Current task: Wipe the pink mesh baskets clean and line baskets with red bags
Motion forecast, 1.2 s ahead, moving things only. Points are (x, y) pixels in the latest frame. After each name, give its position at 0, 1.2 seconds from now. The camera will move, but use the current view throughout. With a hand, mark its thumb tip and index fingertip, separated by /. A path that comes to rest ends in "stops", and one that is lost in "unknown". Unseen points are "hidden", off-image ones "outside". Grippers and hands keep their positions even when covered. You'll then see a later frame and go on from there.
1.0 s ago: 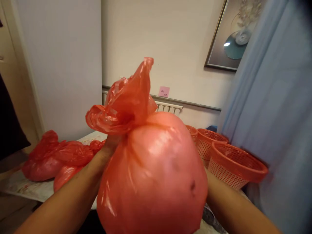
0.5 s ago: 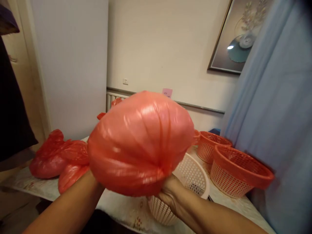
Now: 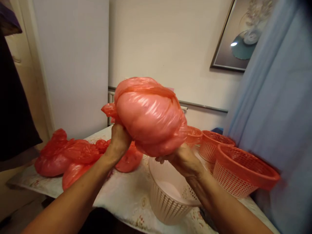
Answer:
filled red plastic bag: (149, 117) (123, 170)
right hand: (163, 144)/(160, 151) (138, 163)/(141, 140)

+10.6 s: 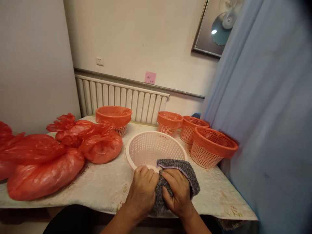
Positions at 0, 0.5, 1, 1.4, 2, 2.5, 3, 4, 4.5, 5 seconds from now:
grey cleaning cloth: (176, 180) (179, 170) (175, 178) (178, 171) (170, 178) (175, 169) (171, 175) (173, 170) (173, 171) (175, 171)
left hand: (156, 180)/(158, 184) (159, 177)/(157, 182) (150, 177)/(152, 183) (152, 175)/(149, 178) (152, 176)/(153, 182) (151, 174)/(145, 174) (153, 175)/(153, 178) (152, 173)/(151, 175) (150, 174)/(151, 177) (156, 172)/(156, 175)
right hand: (164, 186)/(161, 173) (183, 166)/(177, 163) (161, 176)/(161, 170) (181, 164)/(176, 161) (160, 177)/(158, 171) (179, 162)/(173, 159) (166, 172)/(162, 167) (172, 167)/(169, 162) (172, 167)/(169, 163) (175, 167)/(171, 164)

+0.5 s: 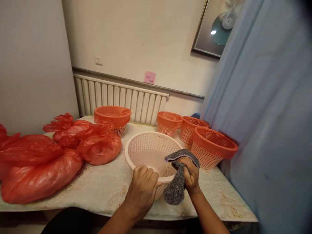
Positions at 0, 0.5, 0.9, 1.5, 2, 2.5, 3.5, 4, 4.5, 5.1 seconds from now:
grey cleaning cloth: (179, 172) (175, 180) (178, 173) (170, 181) (175, 171) (171, 177) (173, 172) (173, 173) (175, 173) (172, 173)
left hand: (159, 180)/(157, 184) (150, 180)/(151, 185) (152, 177)/(148, 180) (151, 178)/(153, 185) (150, 176)/(145, 176) (153, 177)/(153, 181) (152, 175)/(151, 177) (149, 176)/(150, 179) (155, 174)/(156, 177) (152, 173)/(154, 177)
right hand: (183, 168)/(177, 165) (161, 179)/(161, 172) (181, 166)/(176, 162) (160, 180)/(157, 174) (179, 164)/(173, 161) (166, 175)/(162, 169) (172, 169)/(169, 164) (172, 169)/(169, 165) (175, 169)/(171, 165) (167, 171)/(165, 163)

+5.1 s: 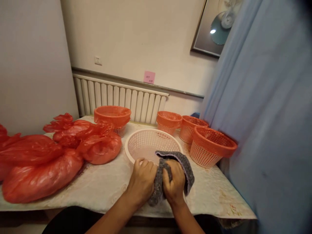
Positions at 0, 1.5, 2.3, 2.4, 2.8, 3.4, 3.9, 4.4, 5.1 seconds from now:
pale pink mesh basket: (154, 157) (155, 158) (152, 162) (153, 166) (166, 172) (164, 172) (164, 172) (162, 169) (158, 173)
grey cleaning cloth: (172, 171) (180, 171) (180, 167) (180, 166) (163, 165) (166, 169) (166, 169) (189, 166) (165, 171)
left hand: (152, 172)/(154, 175) (151, 173)/(151, 177) (146, 170)/(143, 178) (146, 172)/(143, 181) (147, 188)/(154, 182) (154, 195)/(162, 188) (152, 200)/(161, 196) (155, 196)/(160, 188) (147, 191)/(154, 188)
right hand: (167, 170)/(165, 162) (184, 161)/(179, 157) unknown

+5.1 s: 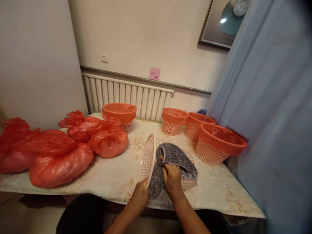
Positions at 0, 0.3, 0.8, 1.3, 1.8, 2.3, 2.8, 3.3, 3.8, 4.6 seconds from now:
pale pink mesh basket: (164, 167) (163, 163) (160, 165) (159, 162) (156, 165) (157, 165) (155, 165) stops
grey cleaning cloth: (171, 165) (188, 164) (167, 169) (182, 163) (167, 169) (179, 162) (170, 167) (173, 163) (177, 168) (184, 166)
left hand: (153, 183)/(160, 180) (156, 182)/(159, 179) (154, 182)/(159, 183) (150, 180)/(150, 178) (150, 184)/(155, 186) (147, 181)/(147, 176) (148, 187)/(150, 186) (146, 182)/(146, 179) (146, 188)/(147, 186) (142, 184)/(143, 181)
right hand: (165, 167)/(159, 157) (187, 163)/(184, 154) (162, 174)/(157, 162) (181, 162)/(178, 153) (162, 173)/(158, 161) (178, 160)/(175, 151) (168, 169)/(164, 158) (172, 161)/(167, 152) (178, 168)/(177, 158) (186, 165)/(185, 156)

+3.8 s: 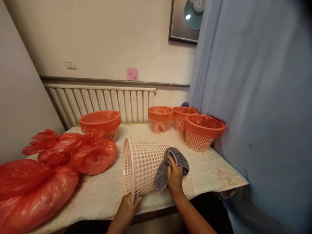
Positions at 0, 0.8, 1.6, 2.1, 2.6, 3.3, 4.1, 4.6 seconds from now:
pale pink mesh basket: (145, 168) (147, 169) (147, 169) (146, 170) (146, 171) (146, 169) (146, 167) (154, 168)
grey cleaning cloth: (171, 166) (176, 162) (169, 161) (160, 171) (157, 170) (174, 166) (175, 166) (182, 166)
left hand: (143, 196)/(144, 193) (139, 193)/(140, 189) (142, 191)/(142, 185) (144, 194)/(148, 191) (142, 193)/(142, 190) (142, 201)/(143, 195) (142, 196)/(142, 192) (147, 187)/(149, 185)
right hand: (171, 165)/(168, 156) (179, 160)/(175, 151) (166, 159)/(161, 151) (157, 174)/(151, 164) (152, 172)/(145, 165) (175, 164)/(172, 155) (177, 166)/(173, 156) (184, 165)/(180, 156)

